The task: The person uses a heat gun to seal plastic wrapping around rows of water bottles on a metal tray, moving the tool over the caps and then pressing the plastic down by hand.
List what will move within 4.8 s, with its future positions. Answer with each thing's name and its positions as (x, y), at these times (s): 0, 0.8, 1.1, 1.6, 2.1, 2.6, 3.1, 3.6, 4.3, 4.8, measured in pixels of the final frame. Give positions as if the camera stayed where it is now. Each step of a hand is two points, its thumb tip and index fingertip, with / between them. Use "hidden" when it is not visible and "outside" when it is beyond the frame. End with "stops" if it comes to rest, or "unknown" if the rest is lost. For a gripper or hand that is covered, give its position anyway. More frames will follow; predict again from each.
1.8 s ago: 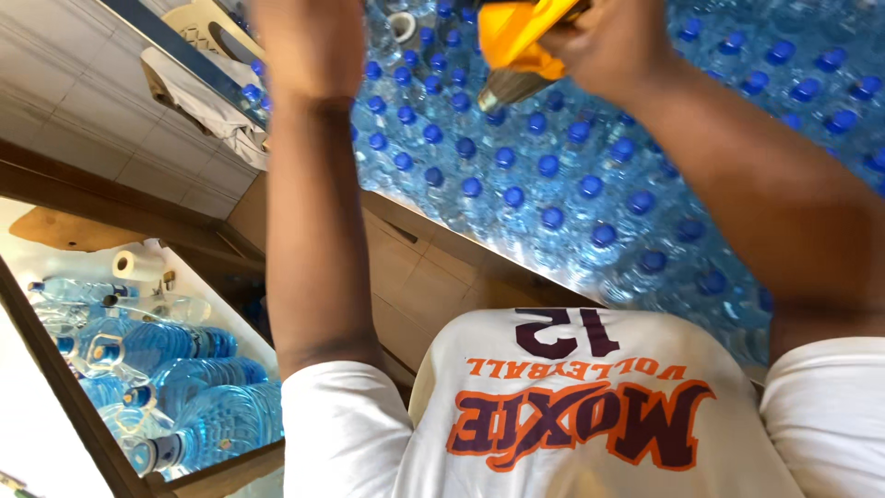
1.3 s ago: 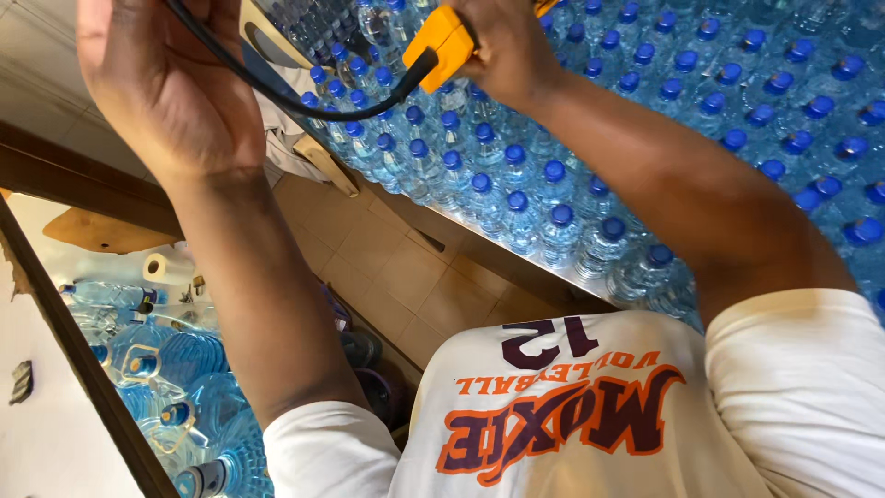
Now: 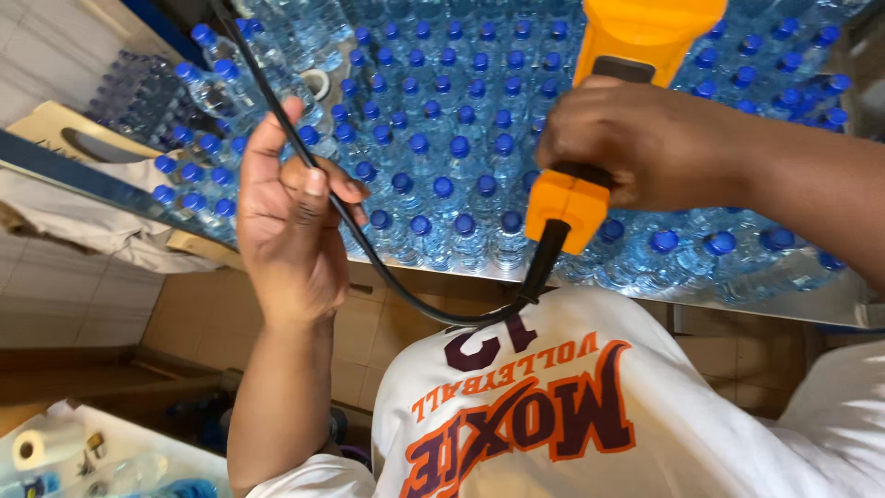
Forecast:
yellow corded heat gun: (615, 90) outside outside outside outside outside outside outside outside outside
left hand: (316, 173)/(289, 106) (583, 25)/(569, 24) outside (465, 126)/(458, 116) (460, 142)/(453, 129) (464, 139)/(458, 129) (460, 146)/(453, 133) (455, 153)/(445, 138) (458, 152)/(439, 147) (413, 150)/(428, 164)
right hand: (573, 198)/(546, 176) outside outside (757, 5)/outside (602, 17)/outside outside outside outside outside outside

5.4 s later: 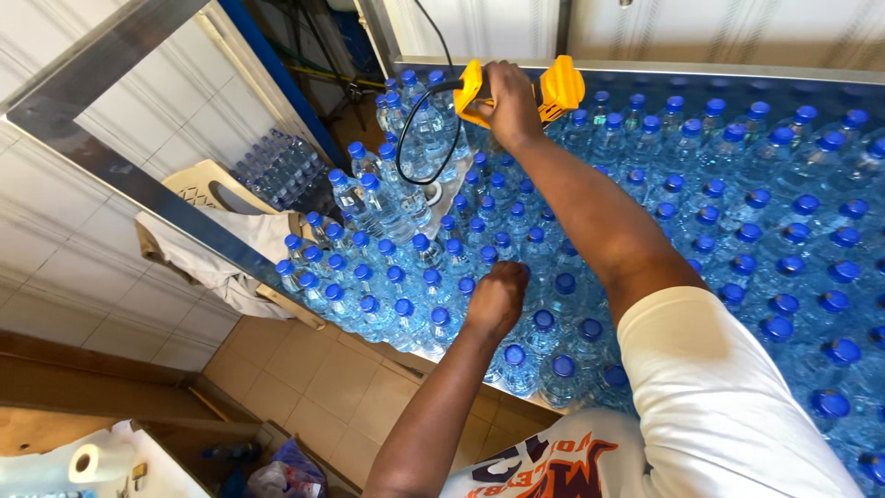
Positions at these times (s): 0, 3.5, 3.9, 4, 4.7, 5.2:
yellow corded heat gun: (526, 97) hidden (506, 41) (492, 46) (537, 72) (821, 112)
left hand: (509, 287)/(522, 288) (303, 437)/(261, 419) (304, 407)/(280, 387) (312, 385)/(295, 364) (455, 352)/(463, 319) (455, 357)/(457, 321)

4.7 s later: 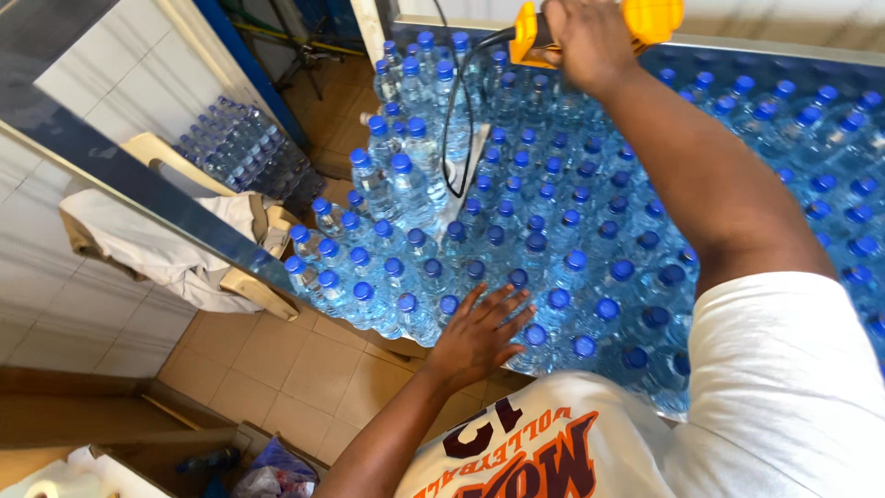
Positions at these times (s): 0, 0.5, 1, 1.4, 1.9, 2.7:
yellow corded heat gun: (602, 30) outside outside outside (489, 399) (20, 305)
left hand: (524, 346)/(532, 310) (523, 352)/(524, 313) (579, 290)/(575, 270) (508, 242)/(497, 198) outside outside
right hand: (550, 52)/(555, 18) (830, 99)/(852, 71) (827, 233)/(838, 226) (803, 404)/(863, 412) (391, 457)/(354, 447) outside

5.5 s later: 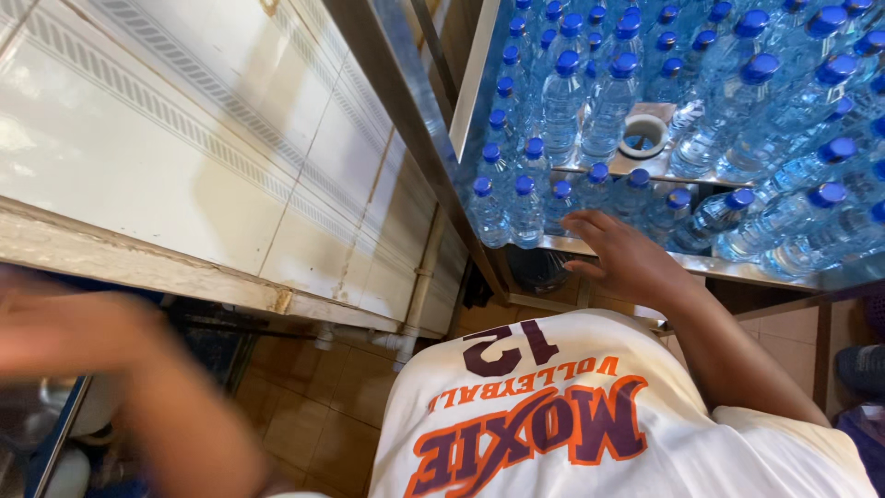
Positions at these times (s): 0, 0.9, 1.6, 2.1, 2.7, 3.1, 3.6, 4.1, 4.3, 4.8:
left hand: (1, 281)/outside (525, 171)/(497, 128) (526, 161)/(501, 130) (506, 164)/(501, 133) (519, 177)/(505, 144) (526, 190)/(511, 149) (503, 166)/(511, 139) (508, 157)/(519, 130) (540, 141)/(554, 117) (596, 105)/(613, 80)
right hand: (569, 267)/(563, 224) (710, 280)/(696, 231) (573, 177)/(555, 159) (473, 119)/(488, 75) (487, 123)/(497, 82) (493, 119)/(499, 86) (516, 176)/(524, 134) (564, 214)/(562, 168) (596, 207)/(608, 162) (624, 215)/(635, 166)

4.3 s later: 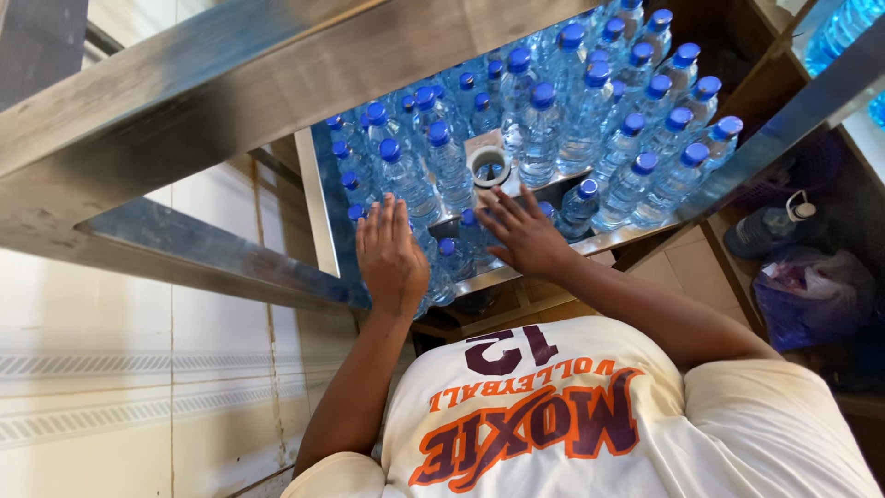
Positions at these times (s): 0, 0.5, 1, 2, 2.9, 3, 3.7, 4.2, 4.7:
left hand: (401, 226)/(402, 199) (432, 178)/(435, 151) (401, 99)/(373, 90) (574, 48)/(530, 17) (610, 87)/(604, 34) (607, 99)/(610, 47) (645, 184)/(667, 164) (695, 128)/(696, 101) (672, 140)/(660, 115)
right hand: (483, 251)/(472, 209) (510, 245)/(496, 203) (509, 255)/(497, 206) (516, 258)/(497, 207) (577, 203)/(575, 182) (572, 209)/(577, 179) (660, 166)/(700, 122) (676, 208)/(682, 153) (847, 194)/(794, 192)

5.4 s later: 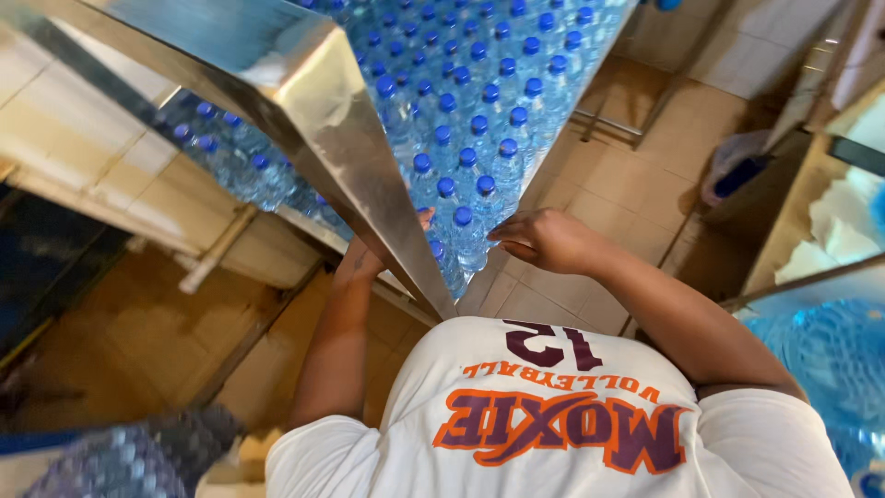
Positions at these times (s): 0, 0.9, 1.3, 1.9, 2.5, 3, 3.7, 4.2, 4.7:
left hand: (429, 223)/(439, 212) (404, 215)/(376, 190) (444, 178)/(424, 155) (436, 167)/(417, 140) (467, 139)/(442, 113) (465, 141)/(442, 112) (471, 83)/(461, 64) (482, 74)/(469, 52) (505, 50)/(469, 33)
right hand: (499, 248)/(492, 243) (503, 224)/(469, 210) (514, 218)/(483, 214) (517, 219)/(488, 216) (501, 163)/(488, 148) (502, 172)/(474, 132) (506, 155)/(480, 129) (508, 128)/(492, 90) (509, 126)/(492, 93)

